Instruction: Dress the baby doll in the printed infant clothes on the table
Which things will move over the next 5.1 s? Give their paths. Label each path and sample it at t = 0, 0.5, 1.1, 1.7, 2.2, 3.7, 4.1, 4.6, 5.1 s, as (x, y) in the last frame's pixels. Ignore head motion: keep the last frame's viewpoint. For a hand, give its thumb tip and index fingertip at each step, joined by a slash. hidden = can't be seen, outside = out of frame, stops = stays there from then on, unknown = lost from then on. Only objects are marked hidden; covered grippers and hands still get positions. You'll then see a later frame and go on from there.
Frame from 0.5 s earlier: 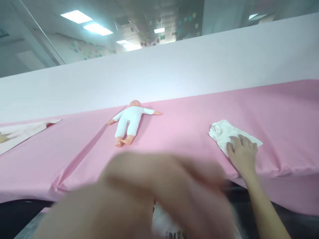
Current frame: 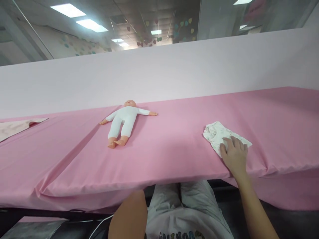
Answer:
white printed infant shirt: (222, 137) (221, 141) (155, 117) (169, 123) (172, 127) (165, 127) (172, 147) (177, 140) (169, 125)
right hand: (222, 144)/(223, 139) (215, 131)/(214, 131) (161, 96)/(156, 94) (180, 110)/(174, 106) (170, 109)/(168, 105) (207, 104)/(206, 97) (209, 105)/(211, 102) (200, 117)/(197, 116) (183, 112)/(184, 106)

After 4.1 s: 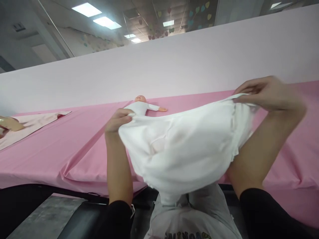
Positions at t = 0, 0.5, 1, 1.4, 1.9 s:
white printed infant shirt: (183, 146) (188, 138) (179, 122) stops
left hand: (134, 115)/(133, 120) (155, 123)/(154, 120) (162, 121)/(162, 115) (160, 124)/(159, 120) (159, 126)/(157, 123)
right hand: (230, 101)/(232, 97) (215, 115)/(212, 113) (195, 108)/(197, 102) (195, 116)/(199, 115) (208, 120)/(209, 121)

